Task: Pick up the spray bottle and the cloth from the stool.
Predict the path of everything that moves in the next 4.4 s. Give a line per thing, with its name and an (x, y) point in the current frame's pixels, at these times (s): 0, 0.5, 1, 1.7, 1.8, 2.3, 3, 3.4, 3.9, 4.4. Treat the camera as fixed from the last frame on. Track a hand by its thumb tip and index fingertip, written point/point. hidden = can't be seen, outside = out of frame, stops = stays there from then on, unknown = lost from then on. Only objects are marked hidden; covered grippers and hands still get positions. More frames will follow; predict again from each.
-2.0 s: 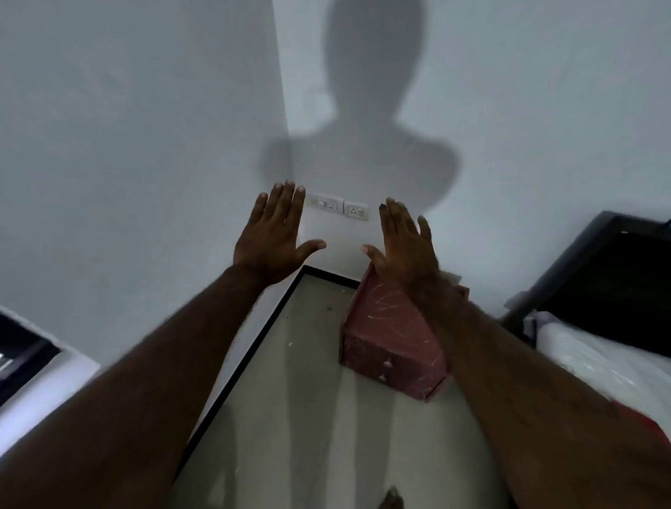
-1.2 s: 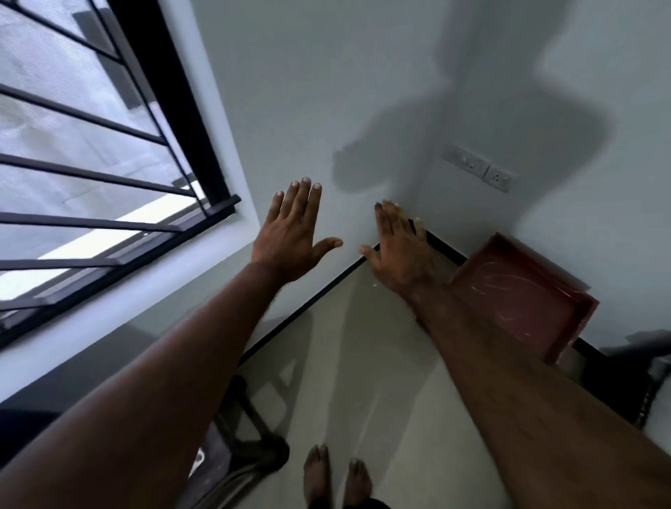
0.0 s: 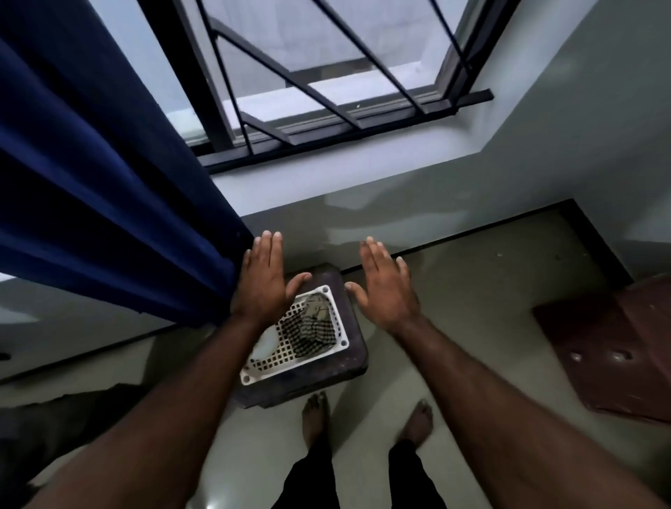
white spray bottle with blue trigger head: (264, 342) (264, 342) (264, 342) (257, 340) (256, 342) (256, 341) (255, 339) (261, 334) (316, 316) (428, 309)
olive and black checkered cloth: (310, 324) (310, 324) (310, 324) (302, 326) (303, 327) (297, 335) (298, 338) (313, 329) (387, 338) (497, 354)
left hand: (307, 272)/(275, 239) (242, 306)/(246, 316) (255, 357)/(254, 321) (273, 340)/(256, 325) (267, 342)/(254, 326) (274, 337)/(261, 321) (277, 333)/(269, 319) (283, 328)/(272, 313) (346, 317)/(343, 309) (473, 315)/(465, 306)
right hand: (349, 285)/(366, 247) (306, 327)/(317, 294) (316, 333)/(321, 314) (310, 331)/(315, 304) (315, 331)/(317, 305) (310, 340)/(312, 320) (307, 336)/(323, 309) (321, 321)/(343, 296) (417, 319)/(432, 308) (538, 349)/(518, 334)

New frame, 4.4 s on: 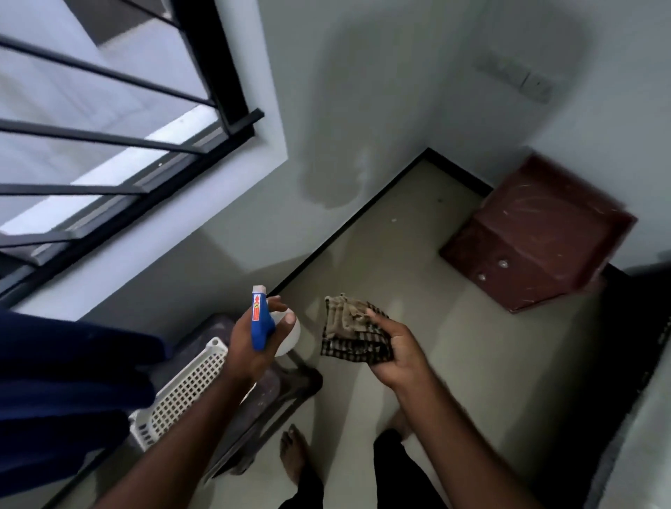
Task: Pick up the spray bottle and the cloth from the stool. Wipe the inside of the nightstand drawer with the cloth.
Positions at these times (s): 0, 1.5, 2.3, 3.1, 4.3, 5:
white spray bottle with blue trigger head: (269, 326) (545, 174) (610, 160) (533, 197) (483, 228) (501, 240)
olive and black checkered cloth: (354, 331) (608, 221) outside (573, 247) (523, 259) (527, 271)
left hand: (292, 319)/(288, 312) (580, 169)/(559, 170) (632, 163)/(623, 162) (550, 201)/(540, 201) (500, 230)/(485, 232) (517, 243)/(501, 243)
right hand: (362, 317)/(348, 311) (609, 215)/(596, 209) outside (570, 242)/(563, 242) (523, 255)/(521, 255) (527, 268)/(526, 267)

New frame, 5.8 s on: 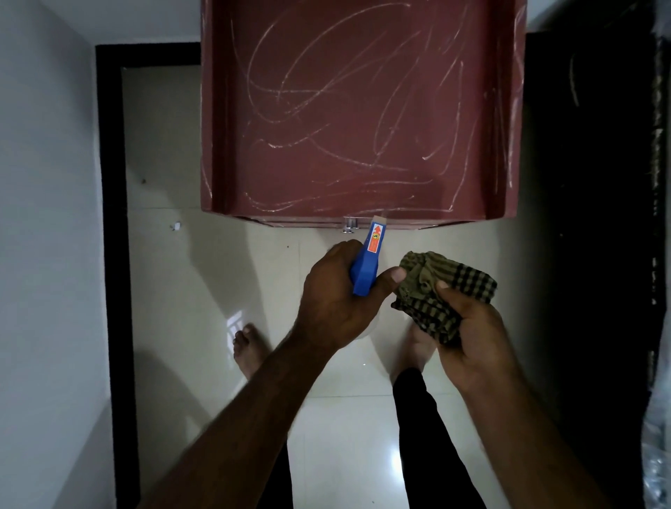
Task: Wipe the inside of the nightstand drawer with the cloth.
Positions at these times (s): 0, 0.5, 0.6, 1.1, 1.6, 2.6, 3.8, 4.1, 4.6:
white spray bottle with blue trigger head: (364, 281) (328, 296) (317, 298) (247, 304) (255, 286) (249, 310) (215, 270) (210, 269) (201, 274)
olive and black checkered cloth: (440, 294) (444, 252) (440, 225) (402, 178) (398, 188) (390, 194) (259, 211) (250, 212) (276, 175)
left hand: (403, 266)/(367, 275) (363, 269)/(343, 267) (351, 268)/(332, 268) (272, 282)/(264, 275) (272, 268)/(269, 259) (281, 289)/(270, 283) (233, 242)/(230, 249) (228, 247)/(226, 245) (215, 251)/(217, 252)
right hand: (436, 289)/(437, 271) (434, 250)/(446, 230) (428, 227)/(441, 204) (397, 211)/(404, 158) (405, 228)/(409, 175) (393, 231)/(390, 177) (273, 230)/(254, 191) (258, 227)/(247, 189) (278, 197)/(276, 152)

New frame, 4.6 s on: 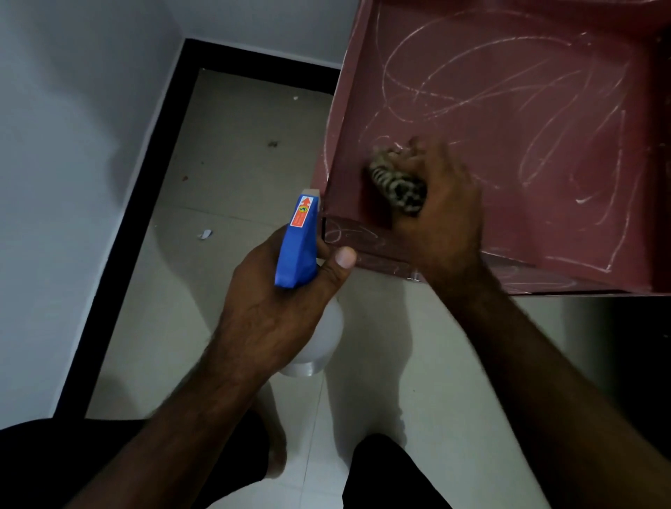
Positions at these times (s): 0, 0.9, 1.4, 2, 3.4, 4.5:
white spray bottle with blue trigger head: (300, 277) (326, 273) (345, 277) (364, 278) (369, 280) (450, 339)
olive and black checkered cloth: (397, 179) (441, 185) (444, 212) (457, 229) (503, 223) (512, 206)
left hand: (345, 245)/(322, 253) (378, 250)/(352, 254) (396, 255)/(369, 257) (415, 255)/(385, 259) (422, 263)/(390, 264) (518, 326)/(474, 335)
right hand: (391, 207)/(408, 152) (433, 217)/(446, 164) (441, 240)/(456, 186) (455, 254)/(467, 205) (498, 250)/(529, 192) (511, 238)/(544, 163)

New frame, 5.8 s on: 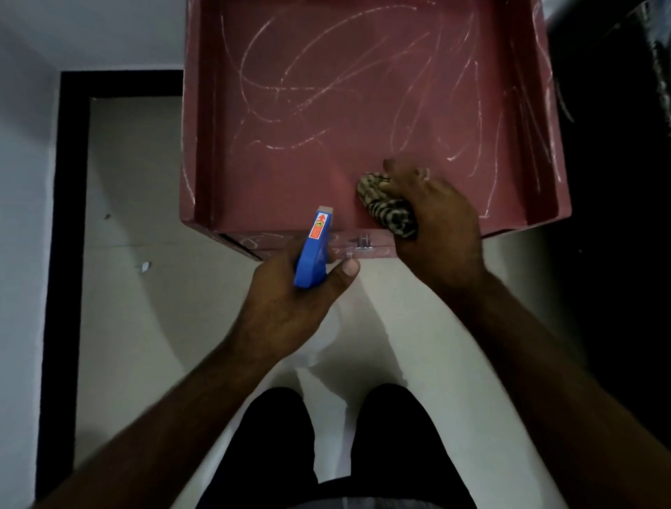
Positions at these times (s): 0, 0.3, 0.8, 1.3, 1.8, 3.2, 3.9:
white spray bottle with blue trigger head: (310, 279) (310, 270) (323, 257) (332, 270) (353, 274) (375, 254) (379, 252)
olive and black checkered cloth: (387, 203) (404, 196) (414, 196) (423, 211) (446, 204) (485, 169) (466, 157)
left hand: (353, 258)/(331, 262) (354, 248)/(329, 246) (364, 233)/(343, 237) (377, 248)/(354, 247) (404, 255)/(374, 253) (439, 227)/(394, 236) (442, 232)/(397, 241)
right hand: (395, 232)/(392, 164) (405, 225)/(418, 164) (418, 224)/(434, 162) (426, 235)/(435, 182) (451, 231)/(462, 170) (486, 201)/(512, 138) (463, 198)/(486, 131)

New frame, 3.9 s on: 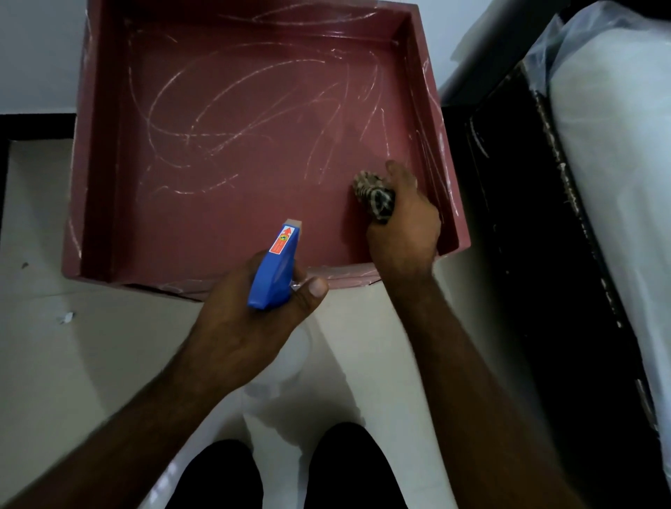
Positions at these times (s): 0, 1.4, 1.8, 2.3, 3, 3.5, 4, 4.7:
white spray bottle with blue trigger head: (273, 298) (283, 290) (289, 278) (292, 275) (309, 242) (276, 267) (264, 270) (228, 275)
olive and black checkered cloth: (374, 195) (384, 188) (386, 174) (388, 187) (391, 213) (383, 215) (359, 216) (328, 180)
left hand: (326, 276)/(298, 283) (333, 268)/(310, 275) (338, 261)/(314, 268) (339, 259)/(308, 276) (361, 218)/(320, 242) (326, 248)/(299, 262) (311, 249)/(287, 267) (274, 248)/(255, 265)
right hand: (376, 233)/(389, 171) (391, 225)/(407, 160) (391, 211)/(408, 150) (391, 220)/(411, 161) (385, 235)/(399, 195) (379, 260)/(391, 196) (366, 254)/(371, 191) (339, 218)/(331, 154)

